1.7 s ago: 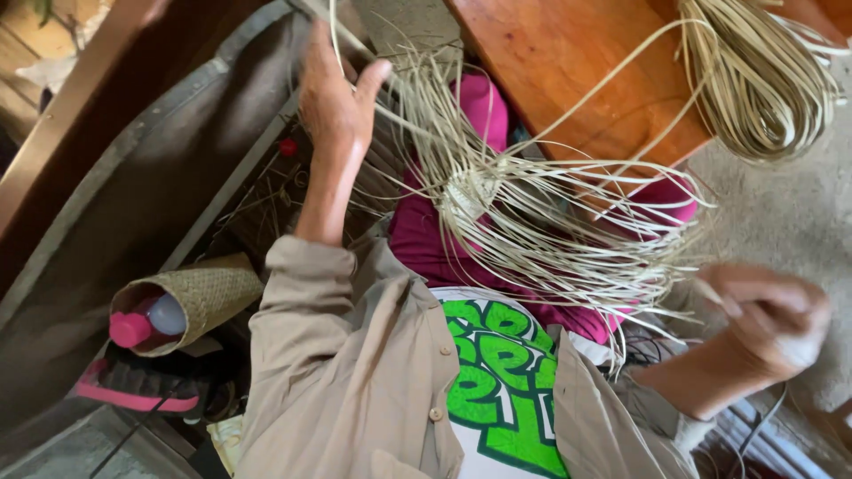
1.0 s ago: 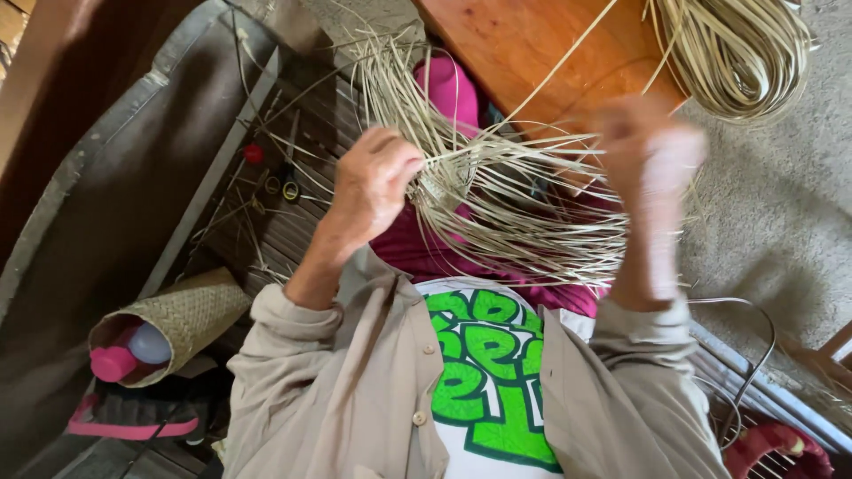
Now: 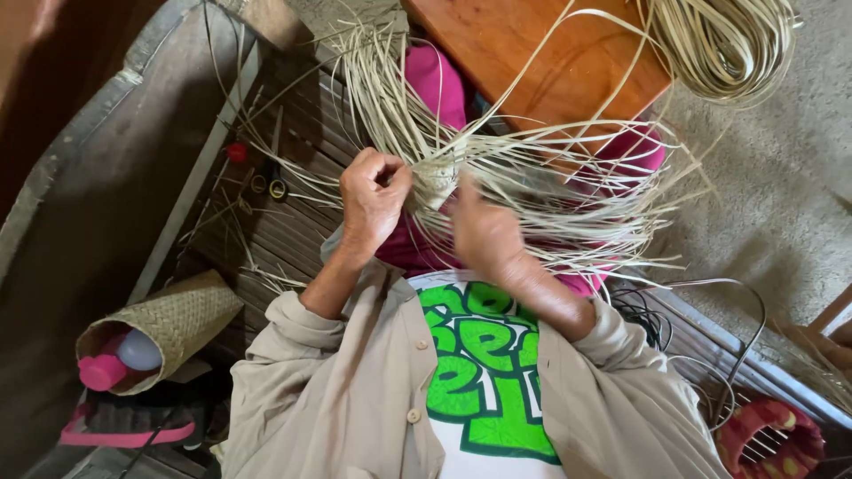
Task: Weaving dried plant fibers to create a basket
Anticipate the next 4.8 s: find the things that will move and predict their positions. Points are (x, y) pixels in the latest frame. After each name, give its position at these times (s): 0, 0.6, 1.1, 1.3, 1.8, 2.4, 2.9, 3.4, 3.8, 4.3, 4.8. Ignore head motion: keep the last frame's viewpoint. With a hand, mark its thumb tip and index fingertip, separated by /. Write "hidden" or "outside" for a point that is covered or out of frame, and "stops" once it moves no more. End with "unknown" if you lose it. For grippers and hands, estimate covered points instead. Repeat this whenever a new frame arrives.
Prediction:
partly woven fiber basket: (437, 180) (428, 189) (430, 192) (426, 197) (431, 195) (430, 195) (425, 192) (433, 182) (439, 173) (460, 178) (471, 167)
left hand: (408, 170)/(405, 170) (407, 171)/(405, 168) (413, 174)/(413, 171) (410, 170)/(414, 173) (416, 175)/(419, 174) (417, 164)/(418, 165) (417, 166)/(418, 168) (420, 157)/(422, 163) (421, 153)/(407, 172) (431, 156)/(433, 149) (432, 151)/(409, 172)
right hand: (460, 220)/(462, 171) (409, 166)/(407, 163) (404, 161)/(411, 159) (418, 177)/(417, 174) (431, 152)/(426, 161) (418, 150)/(419, 159) (421, 175)/(414, 165) (433, 194)/(417, 172) (657, 114)/(688, 114) (444, 216)/(457, 222) (448, 205)/(454, 210)

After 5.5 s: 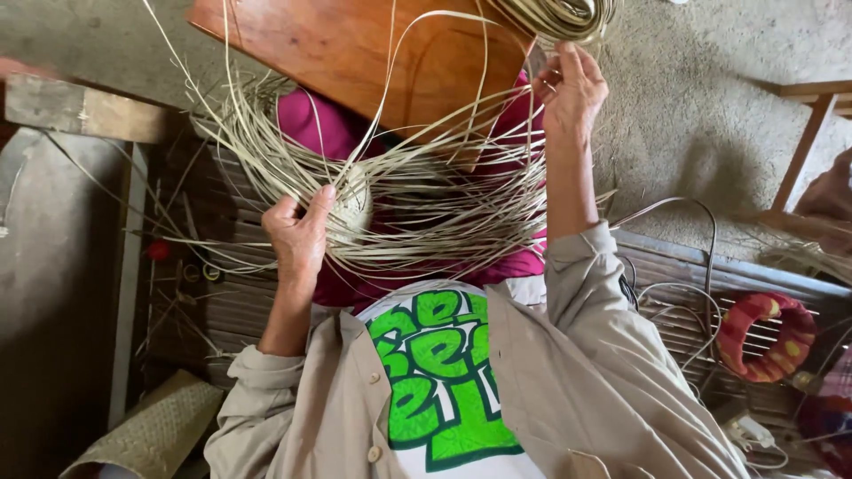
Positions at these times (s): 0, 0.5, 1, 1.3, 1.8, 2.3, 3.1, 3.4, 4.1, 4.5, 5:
partly woven fiber basket: (349, 202) (340, 209) (312, 220) stops
single dried fiber strip: hidden (595, 54) (391, 179) (362, 182) (407, 212) (388, 214) (353, 224) (334, 170) (336, 199) (294, 223) (332, 203)
left hand: (328, 188)/(308, 222) (324, 189)/(310, 222) (372, 210)/(375, 198) (347, 209)/(344, 213) (341, 249)/(337, 254) (218, 406)/(196, 416) (338, 250)/(335, 254) (141, 278)/(171, 290) (337, 210)/(334, 196) (246, 170)/(260, 177) (192, 139)/(209, 141)
right hand: (567, 44)/(564, 47) (661, 62)/(662, 53) (395, 210)/(383, 207) (395, 175)/(386, 175) (522, 63)/(517, 59) (637, 22)/(616, 54) (390, 186)/(383, 189) (484, 96)/(482, 97) (335, 228)/(326, 223) (410, 283)/(420, 278) (502, 262)/(500, 260)

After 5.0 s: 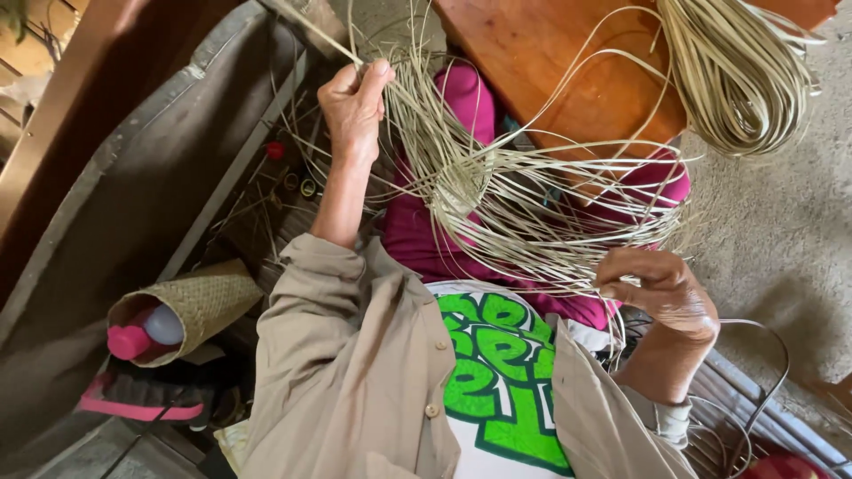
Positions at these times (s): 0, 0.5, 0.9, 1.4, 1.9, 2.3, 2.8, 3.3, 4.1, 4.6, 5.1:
single dried fiber strip: (473, 173) (494, 178) (484, 159) (499, 147) hidden hidden hidden hidden hidden hidden hidden
left hand: (383, 66)/(389, 74) (365, 41)/(338, 41) (484, 169)/(483, 160) (429, 157)/(420, 164) (448, 172)/(443, 172) (433, 174)/(434, 174) (435, 175)/(436, 171) (438, 173)/(441, 173) (441, 172)/(443, 171) (442, 173)/(442, 176) (448, 168)/(437, 173)
right hand: (603, 296)/(601, 293) (651, 289)/(649, 277) (487, 178)/(482, 174) (674, 112)/(665, 114) (455, 219)/(450, 185) (481, 212)/(493, 159) (443, 167)/(437, 159) (442, 159)/(437, 161) (444, 168)/(445, 170) (459, 174)/(449, 157) (655, 122)/(746, 91)

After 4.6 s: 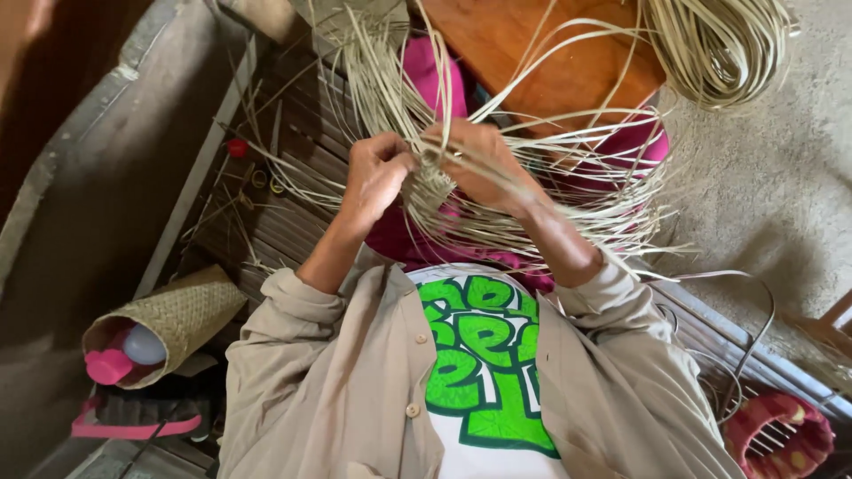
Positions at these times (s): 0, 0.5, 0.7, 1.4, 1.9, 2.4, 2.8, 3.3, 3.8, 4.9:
partly woven fiber basket: (429, 184) (437, 168) (438, 173) (437, 171) (440, 174) (448, 167) (449, 163) stops
single dried fiber strip: hidden hidden hidden hidden hidden hidden (726, 81) (655, 77) (596, 150) (531, 140)
left hand: (416, 159)/(416, 162) (422, 153)/(411, 159) (430, 159)/(416, 132) (415, 141)/(407, 157) (432, 152)/(417, 157) (433, 153)/(414, 165) (434, 152)/(411, 169) (390, 135)/(387, 143) (493, 193)/(501, 178) (343, 194)/(337, 200)
right hand: (433, 160)/(420, 143) (634, 83)/(728, 42) (494, 169)/(531, 151) (438, 206)/(451, 213) (520, 197)/(521, 191) (745, 87)/(749, 76) (748, 75)/(747, 69) (669, 110)/(661, 108) (535, 197)/(516, 193) (771, 81)/(765, 80)

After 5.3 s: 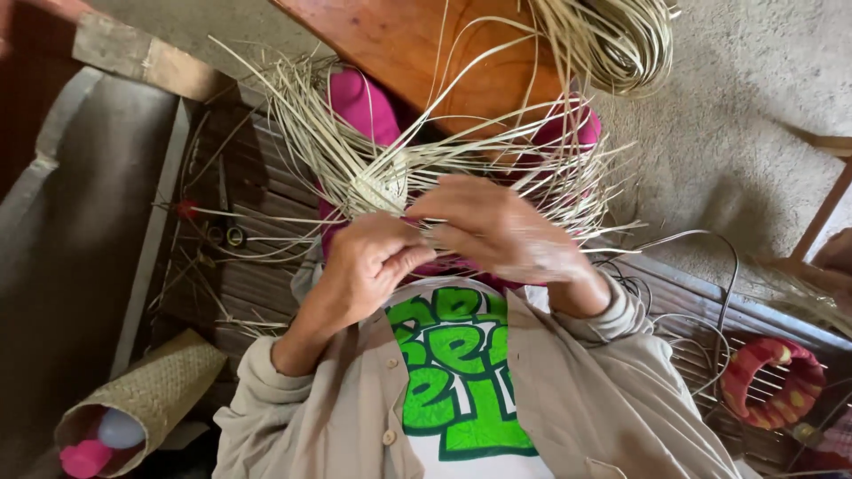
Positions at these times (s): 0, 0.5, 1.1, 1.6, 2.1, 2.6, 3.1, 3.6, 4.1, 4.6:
single dried fiber strip: (415, 224) (398, 220) (329, 236) (349, 168) (318, 198) (354, 239) (380, 189) (407, 118) (364, 161) (405, 144)
left hand: (431, 246)/(424, 249) (368, 273)/(363, 272) (112, 260)/(112, 259) (348, 198)/(350, 185) (370, 201)/(386, 181) (347, 176)/(350, 184) (203, 105)/(202, 111) (233, 106)/(159, 89) (370, 170)/(359, 176) (341, 167)/(339, 173)
right hand: (451, 221)/(409, 218) (456, 169)/(448, 169) (635, 69)/(636, 57) (357, 219)/(344, 220) (366, 235)/(379, 232) (384, 261)/(399, 266) (596, 255)/(583, 257) (529, 195)/(539, 200) (372, 166)/(367, 165) (489, 88)/(488, 72)

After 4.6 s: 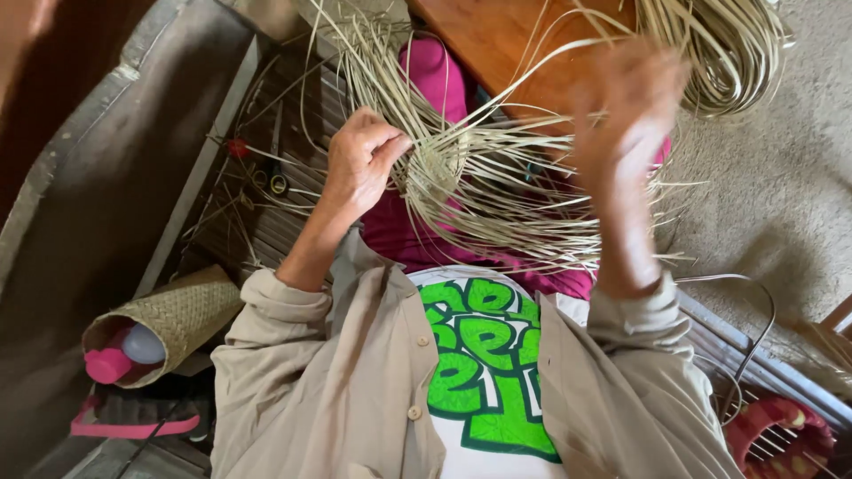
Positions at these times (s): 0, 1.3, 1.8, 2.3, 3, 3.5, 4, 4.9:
partly woven fiber basket: (434, 170) (430, 184) (430, 187) (430, 191) (438, 174) stops
left hand: (408, 141)/(405, 146) (408, 157)/(409, 153) (416, 160)/(416, 155) (417, 162)/(415, 159) (413, 163)/(410, 169) (418, 161)/(410, 160) (418, 161)/(411, 159) (383, 139)/(374, 158)
right hand: (582, 88)/(585, 72) (402, 152)/(406, 148) (412, 145)/(409, 146) (414, 145)/(408, 142) (636, 95)/(677, 69) (530, 202)/(524, 194) (514, 226)/(510, 214) (417, 231)/(443, 215)

